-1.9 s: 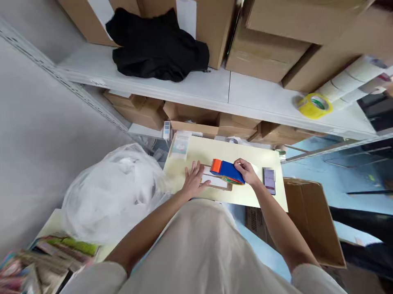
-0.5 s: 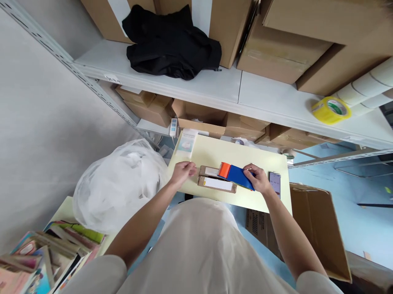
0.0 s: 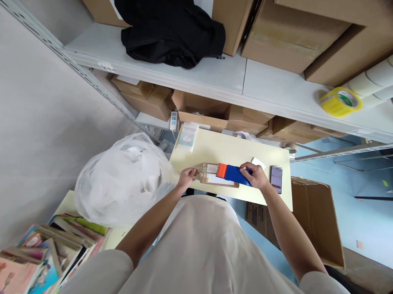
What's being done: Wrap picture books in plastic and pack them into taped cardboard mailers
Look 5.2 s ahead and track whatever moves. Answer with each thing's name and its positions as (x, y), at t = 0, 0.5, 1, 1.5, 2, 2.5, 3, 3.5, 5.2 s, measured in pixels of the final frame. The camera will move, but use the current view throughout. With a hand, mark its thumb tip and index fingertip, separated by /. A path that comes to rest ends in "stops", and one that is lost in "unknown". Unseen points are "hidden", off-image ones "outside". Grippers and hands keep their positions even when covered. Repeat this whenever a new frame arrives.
blue and orange tape dispenser: (233, 174) (234, 173) (235, 174) (250, 173) (242, 170) (240, 170) stops
small cardboard mailer box with white panels: (217, 177) (219, 177) (221, 176) (218, 167) (216, 164) (213, 162) (211, 164) (210, 166) (213, 175)
right hand: (241, 170)/(240, 171) (242, 169)/(241, 170) (243, 170)/(242, 170) (256, 168)/(253, 170) (246, 166)/(244, 167) (244, 166)/(241, 168) (240, 169)/(242, 171) (243, 171)/(244, 171) unknown

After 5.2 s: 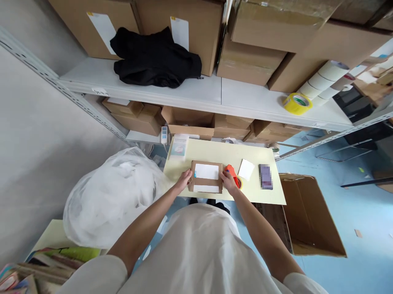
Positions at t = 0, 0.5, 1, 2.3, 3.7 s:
small cardboard mailer box with white panels: (206, 177) (206, 177) (207, 177) (206, 178) (204, 165)
left hand: (193, 171)/(194, 170) (186, 174)/(192, 174) (202, 179)/(194, 177) (196, 191)/(193, 171) (184, 156)/(175, 151)

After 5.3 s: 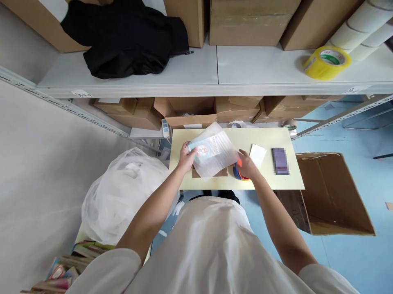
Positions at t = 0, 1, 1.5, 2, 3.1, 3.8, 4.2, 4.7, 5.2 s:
blue and orange tape dispenser: (239, 169) (239, 169) (239, 169) (239, 169) (239, 169) (239, 165) (238, 153) (220, 159) (218, 161)
small cardboard mailer box with white panels: (211, 172) (211, 172) (209, 159) (208, 160) (211, 158) (214, 158) (215, 164) (211, 169) (212, 170)
plastic-wrapped picture book: (212, 150) (211, 156) (209, 158) (206, 160) hidden hidden hidden hidden hidden
left hand: (197, 149)/(192, 144) (201, 153)/(203, 152) (202, 162)/(198, 151) (198, 177)/(195, 162) (200, 165)/(193, 156) (209, 168)/(210, 156) (212, 173)/(212, 160) (204, 161)/(207, 155) (206, 163)/(207, 166)

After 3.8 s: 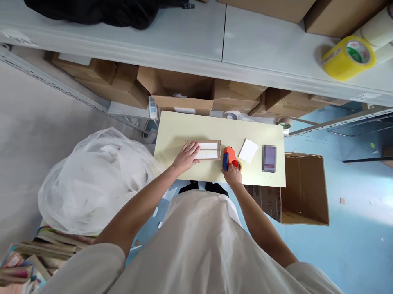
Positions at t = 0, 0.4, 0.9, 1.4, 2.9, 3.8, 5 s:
blue and orange tape dispenser: (230, 160) (230, 150) (208, 155) (206, 157) (215, 155) (246, 157) (239, 161)
small cardboard mailer box with white panels: (204, 150) (205, 156) (201, 163) (202, 164) (204, 161) (202, 157) (198, 154)
left hand: (199, 160)/(201, 147) (200, 165)/(203, 152) (194, 153)/(198, 146) (196, 155)/(196, 158) (198, 168)/(199, 143) (225, 166)/(226, 147) (225, 168)/(226, 151)
right hand: (224, 171)/(229, 166) (245, 146)/(249, 155) (221, 145)/(230, 152) (218, 148)/(228, 155) (223, 150)/(233, 156) (250, 154)/(257, 160) (238, 170)/(239, 167)

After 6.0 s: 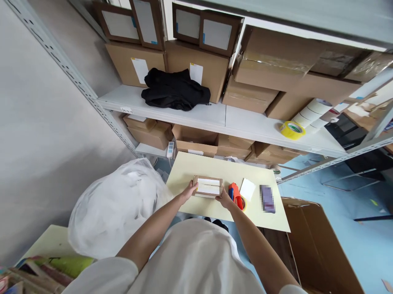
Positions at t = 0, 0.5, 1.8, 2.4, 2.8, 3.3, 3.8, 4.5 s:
blue and orange tape dispenser: (236, 195) (236, 195) (236, 188) (238, 186) (236, 205) (223, 207) (219, 207) hidden
small cardboard mailer box with white panels: (208, 187) (209, 187) (211, 177) (211, 179) (211, 179) (205, 182) (206, 182) (215, 178)
left hand: (198, 183)/(194, 179) (201, 193)/(194, 180) (222, 183)/(220, 168) (235, 177)/(232, 177) (226, 179)/(224, 176) (217, 180)/(218, 179) (211, 190)/(217, 188) (219, 173)/(222, 167)
right hand: (216, 197)/(215, 185) (219, 195)/(218, 188) (240, 197)/(237, 196) (243, 191)/(240, 197) (239, 201)/(233, 207) (228, 203)/(221, 208) (225, 204)/(218, 207) unknown

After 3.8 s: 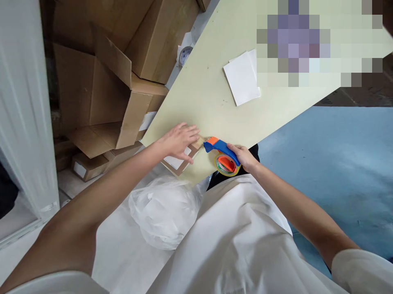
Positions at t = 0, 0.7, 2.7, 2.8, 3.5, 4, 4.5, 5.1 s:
blue and orange tape dispenser: (223, 156) hidden (223, 146) (222, 144) (216, 134) (203, 119) (222, 124) (218, 128)
small cardboard mailer box with white panels: (181, 156) (184, 139) (178, 137) (181, 139) (176, 136) (175, 134) (174, 138) (172, 145)
left hand: (196, 156)/(202, 137) (182, 121)/(177, 104) (187, 126)/(170, 108) (182, 127)/(164, 113) (179, 122)/(164, 105) (174, 133)/(153, 124) (189, 131)/(176, 116) (194, 139)/(184, 121)

